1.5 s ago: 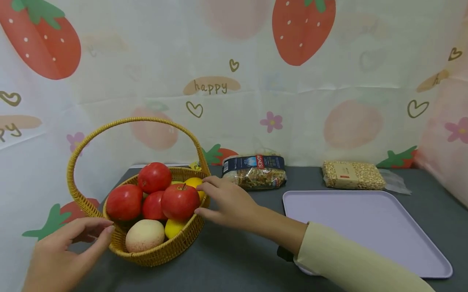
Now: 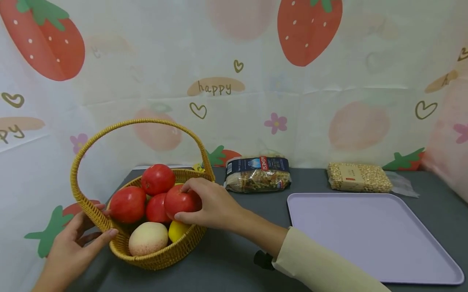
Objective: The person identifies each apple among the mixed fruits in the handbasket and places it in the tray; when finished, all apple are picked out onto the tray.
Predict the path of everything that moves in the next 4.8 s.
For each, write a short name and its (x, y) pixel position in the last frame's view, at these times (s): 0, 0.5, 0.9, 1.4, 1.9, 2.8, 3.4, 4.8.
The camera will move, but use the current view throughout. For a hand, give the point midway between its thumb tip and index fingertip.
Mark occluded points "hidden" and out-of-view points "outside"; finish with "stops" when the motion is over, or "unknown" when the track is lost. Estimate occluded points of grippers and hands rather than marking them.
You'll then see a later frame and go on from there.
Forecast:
red apple: (182, 204) (190, 195) (209, 191) (245, 185) (277, 188) (306, 197) stops
right hand: (180, 201) (189, 196) (208, 193) (242, 188) (271, 191) (298, 199) (293, 197) (153, 174)

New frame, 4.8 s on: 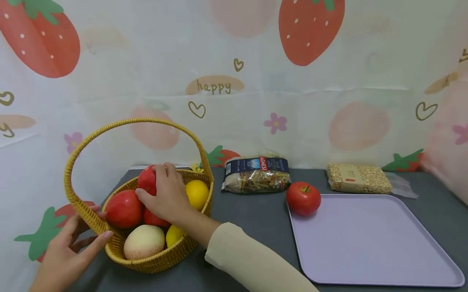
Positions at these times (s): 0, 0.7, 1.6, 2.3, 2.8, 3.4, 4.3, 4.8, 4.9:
red apple: (151, 180) (154, 181) (151, 183) (154, 180) (161, 184) (174, 189) (203, 195) (226, 196) (232, 195)
right hand: (150, 175) (156, 179) (150, 178) (153, 178) (161, 182) (173, 189) (201, 195) (223, 195) (229, 195)

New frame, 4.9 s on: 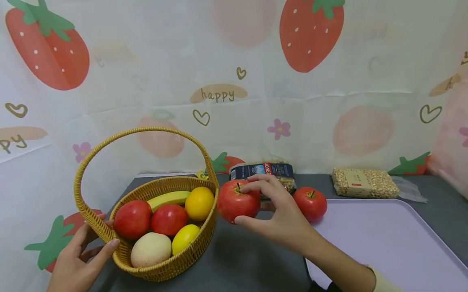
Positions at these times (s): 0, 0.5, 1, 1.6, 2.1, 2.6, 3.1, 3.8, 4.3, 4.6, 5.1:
red apple: (238, 201) (273, 194) (313, 178) (343, 177) (348, 194) (344, 203) stops
right hand: (236, 201) (269, 194) (306, 178) (332, 175) (336, 193) (333, 201) (331, 201) (282, 183) (206, 204) (174, 211) (167, 213)

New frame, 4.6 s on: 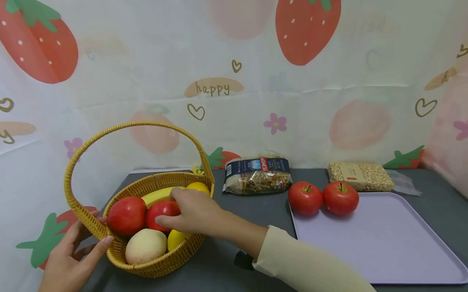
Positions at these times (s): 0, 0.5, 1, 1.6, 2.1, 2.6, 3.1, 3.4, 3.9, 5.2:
red apple: (163, 216) (162, 215) (162, 216) (162, 214) (160, 209) (163, 207) (177, 206) (188, 205) (215, 199) (303, 184)
right hand: (169, 208) (162, 209) (163, 212) (164, 214) (164, 212) (166, 210) (180, 211) (191, 210) (214, 205) (294, 186)

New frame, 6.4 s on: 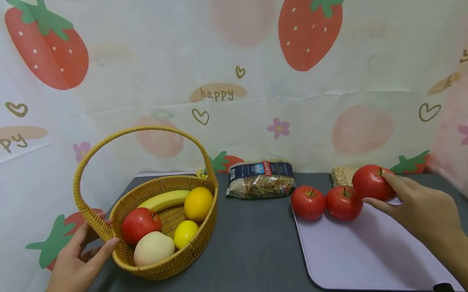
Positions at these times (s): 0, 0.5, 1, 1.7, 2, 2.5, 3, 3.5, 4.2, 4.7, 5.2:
red apple: (374, 184) (387, 192) (380, 198) (381, 202) stops
right hand: (362, 184) (368, 189) (367, 202) (373, 204) (345, 193) (226, 194) (155, 221) (148, 218) (145, 216) (146, 213) (145, 218)

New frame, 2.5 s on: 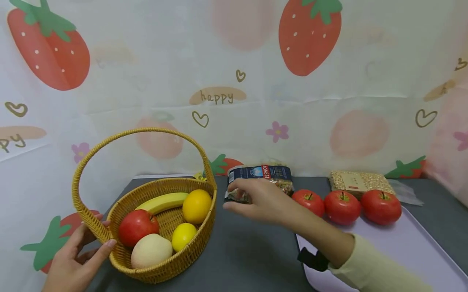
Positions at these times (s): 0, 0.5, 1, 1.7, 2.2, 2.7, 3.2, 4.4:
red apple: (138, 228) (138, 228) (137, 228) (139, 226) (143, 224) (137, 228) (136, 222) (166, 211)
right hand: (225, 196) (153, 224) (146, 221) (142, 218) (144, 215) (142, 220) (140, 218) (168, 211)

